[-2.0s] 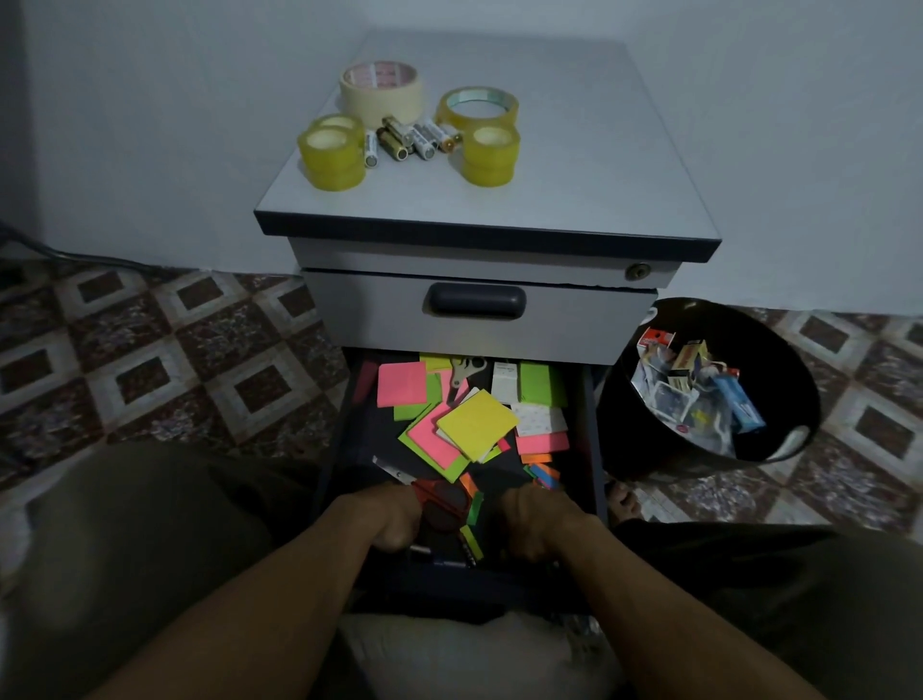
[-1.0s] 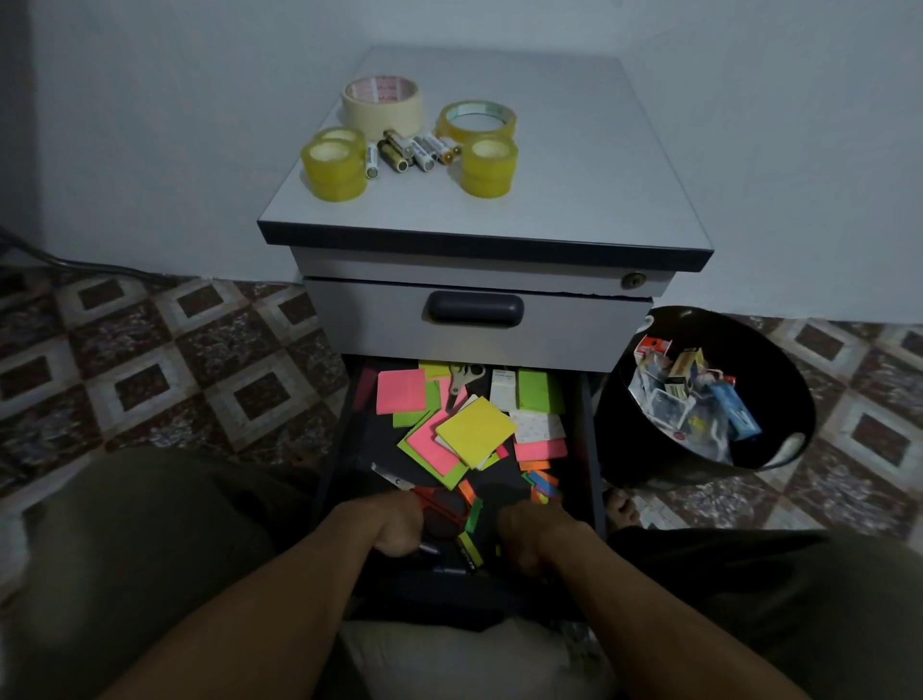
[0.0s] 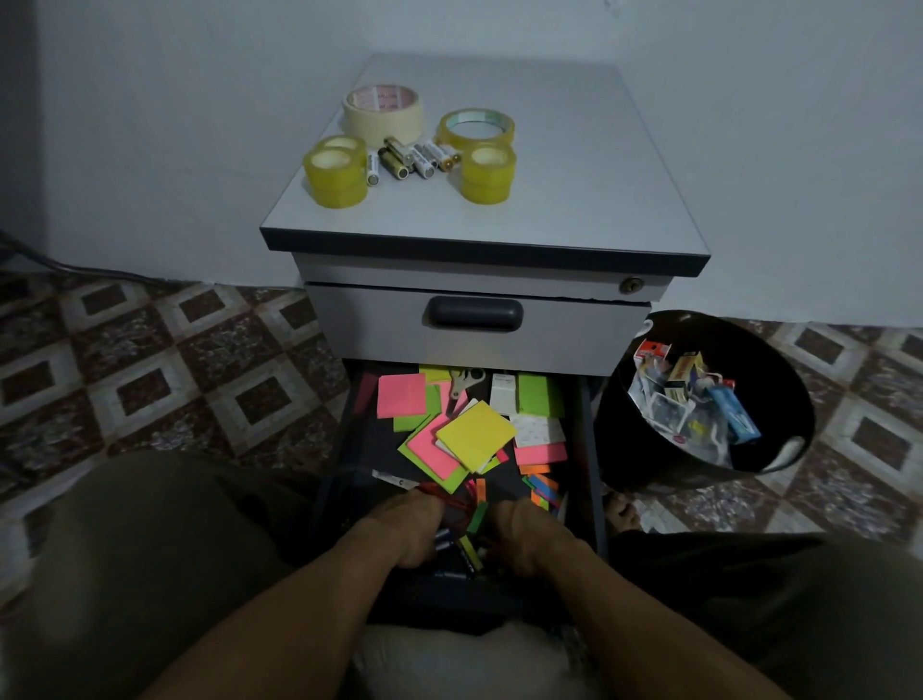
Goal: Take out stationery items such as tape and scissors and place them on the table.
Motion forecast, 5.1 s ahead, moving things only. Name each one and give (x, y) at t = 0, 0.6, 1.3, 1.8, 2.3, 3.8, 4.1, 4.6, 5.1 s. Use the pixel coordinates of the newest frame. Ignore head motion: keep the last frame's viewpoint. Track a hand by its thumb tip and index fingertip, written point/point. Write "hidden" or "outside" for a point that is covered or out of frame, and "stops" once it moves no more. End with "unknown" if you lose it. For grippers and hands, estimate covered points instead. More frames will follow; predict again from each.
bunch of blue batteries: (441, 540) (451, 530) (443, 438) (403, 197) (373, 125) (383, 145) stops
bunch of copper-colored batteries: hidden hidden (484, 454) (499, 198) (432, 98) (435, 148) stops
left hand: (431, 541)/(439, 538) (433, 531)/(444, 523) (441, 461)/(428, 463) (419, 212)/(405, 225) (385, 128)/(366, 137) (383, 119)/(367, 128) (386, 110)/(368, 123) (393, 75)/(382, 101) (431, 192)/(431, 218)
right hand: (480, 548)/(497, 533) (490, 534)/(497, 520) (489, 463)/(502, 477) (486, 208)/(513, 247) (437, 121)/(454, 115) (438, 124)/(453, 115) (438, 118)/(454, 113) (460, 86)/(467, 101) (492, 210)/(495, 233)

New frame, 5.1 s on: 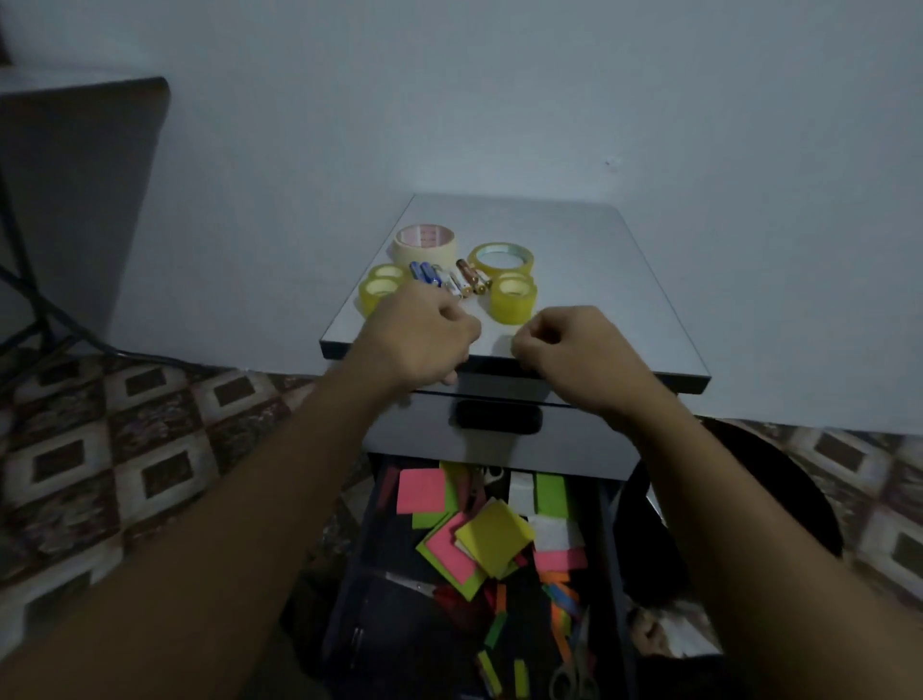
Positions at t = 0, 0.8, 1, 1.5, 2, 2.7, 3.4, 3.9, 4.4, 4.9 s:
left hand: (469, 323)/(468, 343) (458, 639)/(448, 653) (465, 672)/(469, 679) (474, 672)/(480, 657) (421, 640)/(418, 631) (402, 612)/(403, 595) (399, 617)/(398, 597) (394, 641)/(387, 608) (421, 595)/(414, 592) (442, 629)/(429, 620)
right hand: (520, 339)/(522, 357) (513, 642)/(520, 660) (513, 687)/(518, 689) (516, 689)/(512, 675) (497, 660)/(505, 665) (479, 646)/(482, 625) (488, 661)/(497, 623) (489, 663)/(500, 629) (496, 628)/(508, 615) (481, 641)/(488, 615)

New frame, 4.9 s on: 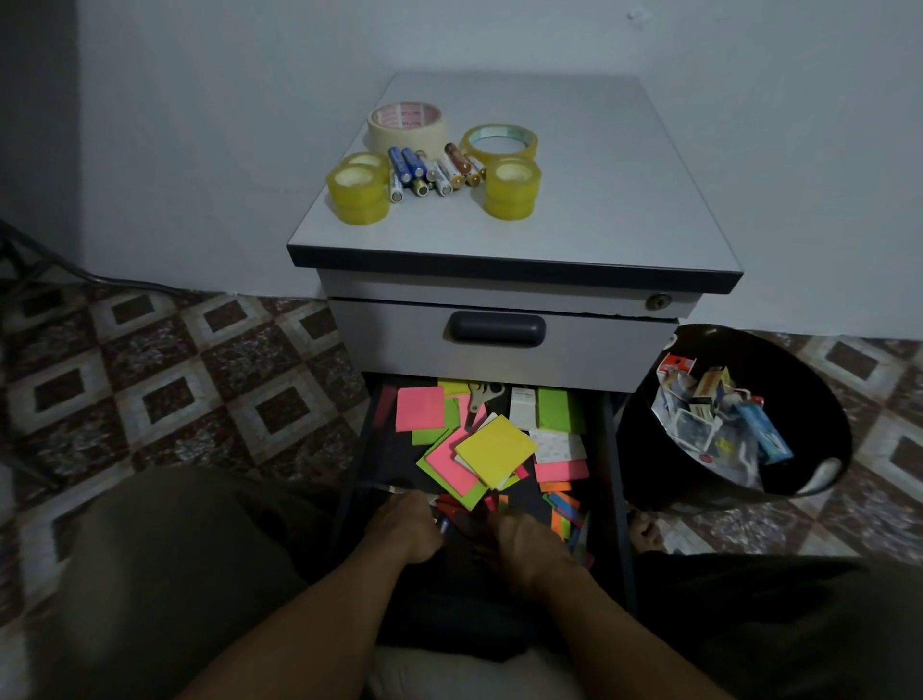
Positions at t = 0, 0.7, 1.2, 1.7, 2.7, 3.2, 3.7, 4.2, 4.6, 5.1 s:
bunch of blue and black batteries: (440, 522) (445, 536) (446, 573) (444, 544) (427, 518) hidden hidden hidden (436, 516) (442, 448)
bunch of orange and black batteries: (498, 509) (501, 505) (514, 500) (529, 495) (447, 560) hidden hidden hidden (500, 504) (507, 424)
red-handled scissors: (441, 504) (441, 504) (441, 504) (441, 504) (441, 504) (439, 507) (436, 511) (440, 517) (429, 526) (429, 526)
left hand: (443, 534)/(431, 526) (437, 543)/(428, 539) (442, 564)/(428, 560) (439, 549)/(420, 549) (411, 530)/(411, 508) (432, 532)/(462, 504) (430, 536)/(446, 523) (427, 535)/(435, 523) (431, 502)/(448, 493) (450, 430)/(454, 417)
right hand: (482, 543)/(489, 520) (496, 537)/(495, 517) (497, 546)/(503, 532) (529, 506)/(537, 517) (439, 565)/(441, 559) (489, 575)/(495, 563) (511, 577)/(510, 560) (513, 577)/(515, 558) (503, 511)/(510, 505) (508, 434)/(514, 431)

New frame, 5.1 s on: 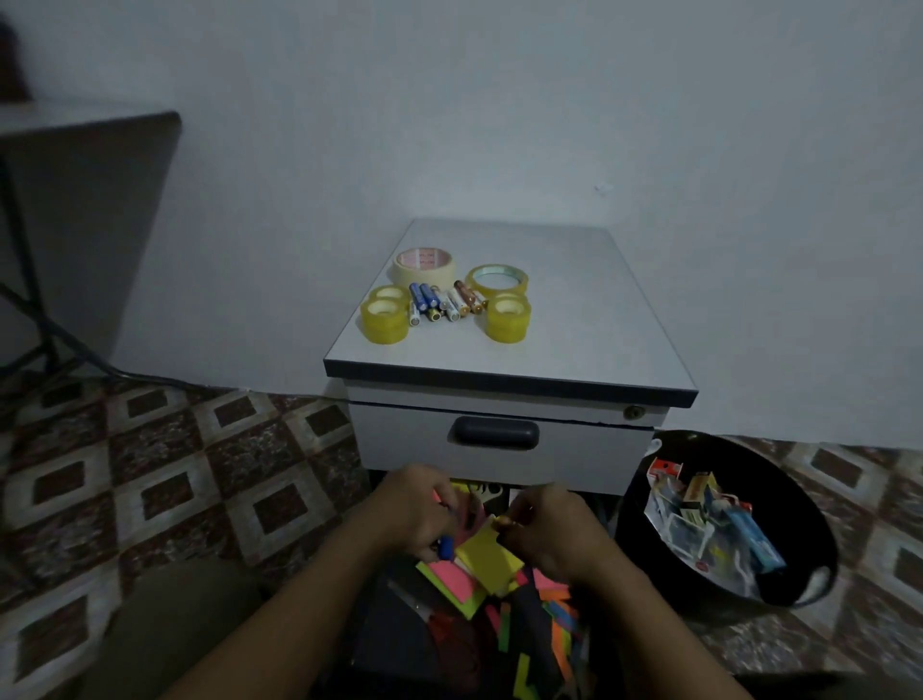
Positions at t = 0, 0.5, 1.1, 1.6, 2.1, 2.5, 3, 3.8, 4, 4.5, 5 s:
bunch of blue and black batteries: (446, 544) (432, 354) (447, 281) (449, 291) stops
bunch of orange and black batteries: (505, 522) (514, 317) (478, 261) (479, 285) (479, 287) (476, 289) stops
left hand: (453, 527)/(457, 514) (439, 337)/(441, 328) (450, 274)/(441, 278) (459, 281)/(443, 283) (440, 264)/(436, 273) (438, 256)/(427, 266) (431, 258)/(423, 270) (457, 347)/(456, 364) (467, 446)/(460, 470) (451, 623)/(447, 606) (418, 660)/(437, 591)
right hand: (506, 532)/(512, 530) (515, 333)/(520, 328) (479, 268)/(488, 268) (466, 272)/(485, 269) (473, 271)/(490, 273) (458, 277)/(482, 277) (480, 265)/(489, 270) (553, 355)/(549, 354) (546, 456)/(543, 463) (551, 654)/(554, 637) (552, 645)/(573, 617)

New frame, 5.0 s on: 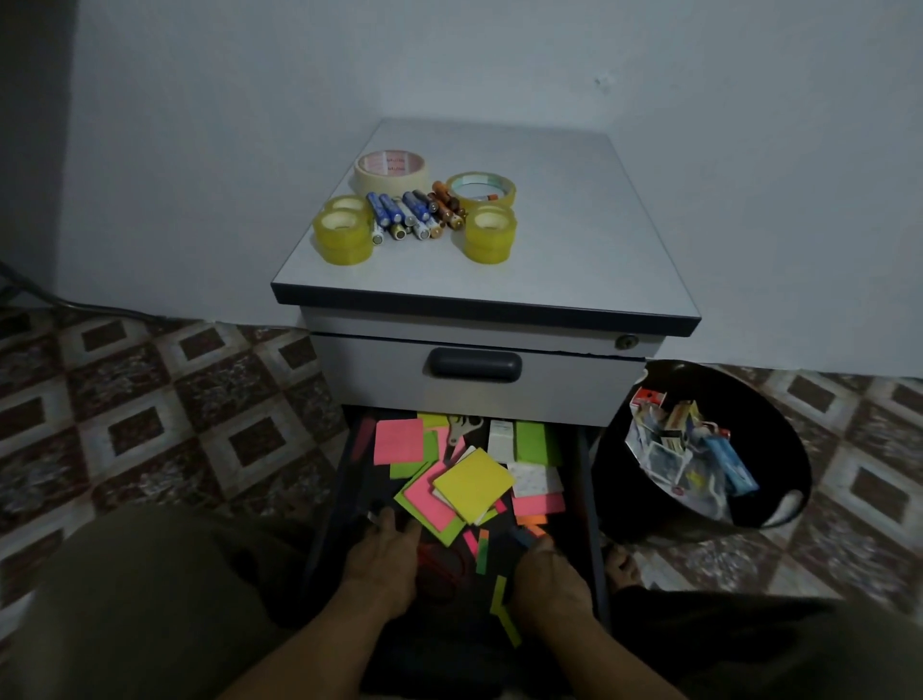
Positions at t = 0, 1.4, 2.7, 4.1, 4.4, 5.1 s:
black and silver batteries: hidden hidden (447, 498) (438, 525) stops
dark blue batteries: hidden hidden hidden hidden (499, 542) (508, 522)
stack of yellow, pink and green sticky notes: (459, 492) (459, 492) (439, 459) stops
left hand: (397, 586)/(416, 522) (441, 544)/(410, 547) (430, 515)/(435, 484) (432, 528)/(432, 508) (443, 528)/(436, 511) (438, 531)/(438, 529)
right hand: (529, 568)/(550, 543) (514, 570)/(515, 551) (497, 539)/(487, 490) (488, 551)/(492, 525) (495, 548)/(500, 536) (505, 526)/(514, 542)

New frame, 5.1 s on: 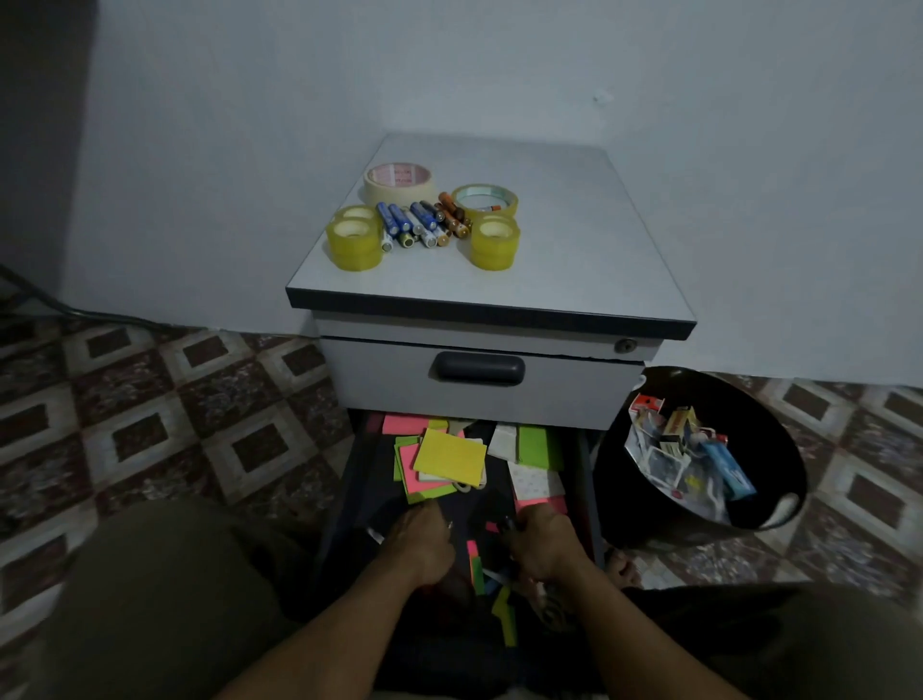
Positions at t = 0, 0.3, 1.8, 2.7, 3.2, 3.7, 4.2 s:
black and silver batteries: (448, 528) (453, 495) (405, 190) (411, 204) stops
dark blue batteries: (511, 524) (508, 506) (440, 169) (443, 199) (437, 202) (436, 209) (432, 202)
left hand: (442, 532)/(442, 531) (451, 515)/(440, 525) (415, 189)/(404, 197) (417, 198)/(411, 195) (409, 181)/(398, 193) (408, 176)/(400, 189) (409, 165)/(397, 181)
right hand: (508, 527)/(516, 543) (503, 513)/(520, 529) (430, 182)/(448, 177) (433, 197)/(454, 187) (428, 187)/(450, 183) (416, 191)/(447, 178) (459, 163)/(467, 179)

